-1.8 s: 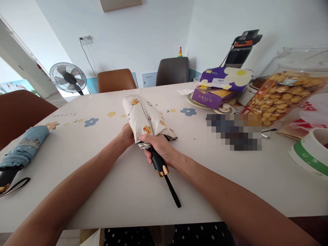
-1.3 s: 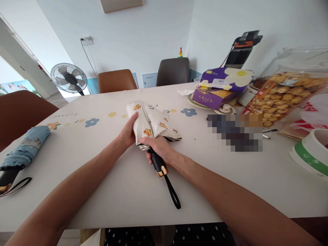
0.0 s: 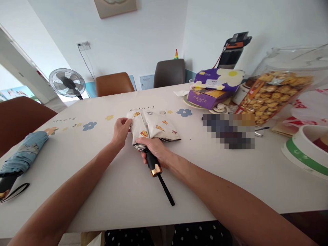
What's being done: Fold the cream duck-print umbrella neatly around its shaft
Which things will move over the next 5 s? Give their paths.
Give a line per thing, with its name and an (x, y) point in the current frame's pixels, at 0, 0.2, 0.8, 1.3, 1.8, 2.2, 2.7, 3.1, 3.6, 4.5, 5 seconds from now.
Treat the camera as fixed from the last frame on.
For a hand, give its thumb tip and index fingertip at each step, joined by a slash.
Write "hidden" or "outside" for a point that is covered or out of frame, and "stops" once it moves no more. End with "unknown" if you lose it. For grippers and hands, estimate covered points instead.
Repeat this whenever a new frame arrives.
cream duck-print umbrella: (147, 133) (147, 133) (147, 134) (148, 134) (146, 133) (141, 136) (139, 137) (139, 140) (130, 149) (127, 152) (141, 141)
left hand: (132, 120)/(130, 120) (132, 121)/(130, 121) (131, 123)/(131, 121) (133, 123)/(134, 121) (136, 119)/(134, 122) (129, 113)/(130, 116) (127, 116)/(131, 117) (124, 114)/(121, 112) (144, 126)/(143, 131) (146, 133)/(150, 135) (129, 121)/(139, 116)
right hand: (136, 140)/(139, 144) (136, 140)/(139, 144) (136, 140)/(139, 145) (136, 140)/(139, 144) (135, 142)/(139, 146) (132, 150)/(136, 151) (129, 153)/(134, 155) (131, 157)/(135, 156) (130, 169)/(128, 158) (129, 170)/(129, 166) (129, 155)/(135, 154)

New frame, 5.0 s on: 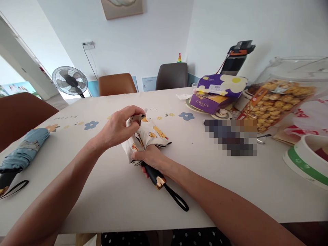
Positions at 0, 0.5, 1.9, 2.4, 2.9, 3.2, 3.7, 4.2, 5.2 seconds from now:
cream duck-print umbrella: (143, 143) (148, 134) (144, 136) (140, 140) (137, 142) (140, 138) (141, 135) (142, 135) (134, 140)
left hand: (134, 122)/(143, 118) (126, 127)/(129, 130) (130, 120)/(124, 114) (125, 114)/(123, 118) (120, 114)/(117, 121) (121, 114)/(116, 122) (115, 119)/(115, 125) (143, 124)/(138, 123) (131, 123)/(134, 127)
right hand: (131, 156)/(136, 156) (140, 141)/(143, 146) (138, 145)/(144, 151) (135, 154)/(142, 158) (134, 153)/(142, 156) (136, 147)/(145, 151) (135, 144)/(143, 152) (135, 149)/(140, 152) (127, 151)/(128, 152)

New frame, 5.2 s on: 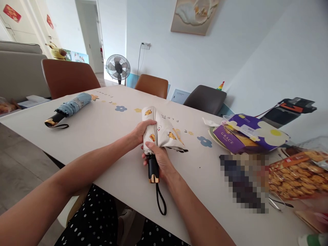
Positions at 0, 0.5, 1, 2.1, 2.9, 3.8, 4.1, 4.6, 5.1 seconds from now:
left hand: (157, 122)/(158, 127) (170, 131)/(175, 128) (180, 148)/(185, 143) (131, 128)/(133, 129) (129, 133)/(132, 136) (136, 118)/(133, 123) (141, 122)/(142, 122) (162, 126)/(157, 129) (158, 125)/(157, 126)
right hand: (147, 141)/(145, 143) (149, 142)/(150, 145) (149, 145)/(150, 145) (151, 140)/(151, 143) (155, 139)/(158, 144) (150, 144)/(153, 146) (150, 143)/(153, 146) (153, 143)/(155, 146) (147, 145)/(150, 148)

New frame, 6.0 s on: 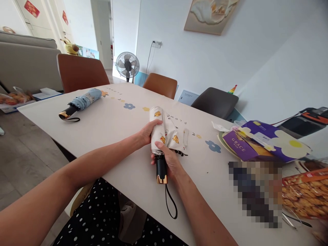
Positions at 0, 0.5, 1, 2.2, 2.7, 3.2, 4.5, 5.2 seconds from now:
cream duck-print umbrella: (160, 137) (157, 141) (158, 145) (156, 141) (150, 142) (153, 141) (165, 137) (162, 139)
left hand: (164, 122)/(166, 125) (157, 119)/(158, 112) (176, 144)/(179, 145) (130, 129)/(131, 133) (126, 135)/(131, 135) (129, 128)/(131, 127) (172, 127)/(169, 128) (167, 128)/(165, 131)
right hand: (156, 141)/(155, 143) (153, 143)/(151, 149) (154, 144)/(153, 148) (163, 135)/(155, 144) (148, 146)/(151, 152) (150, 146)/(154, 153) (157, 143)/(161, 143) (157, 139)/(155, 136)

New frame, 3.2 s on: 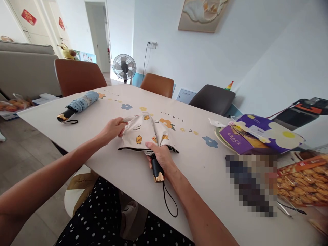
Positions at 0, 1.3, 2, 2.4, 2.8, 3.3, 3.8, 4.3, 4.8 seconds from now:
cream duck-print umbrella: (150, 139) (161, 135) (158, 136) (159, 138) (162, 141) (162, 140) (159, 140) (159, 138) (158, 135)
left hand: (126, 127)/(128, 127) (167, 124)/(165, 125) (162, 125)/(161, 129) (162, 127)/(160, 131) (175, 129)/(180, 127) (179, 144)/(182, 145) (180, 119)/(183, 120) (145, 117)/(150, 114) (136, 121)/(138, 121)
right hand: (146, 143)/(150, 150) (153, 140)/(157, 140) (153, 137)/(151, 134) (153, 140)/(153, 139) (154, 139)/(155, 142) (155, 142)/(154, 141) (150, 144)/(151, 146) (153, 138)/(155, 141) (168, 129)/(157, 138)

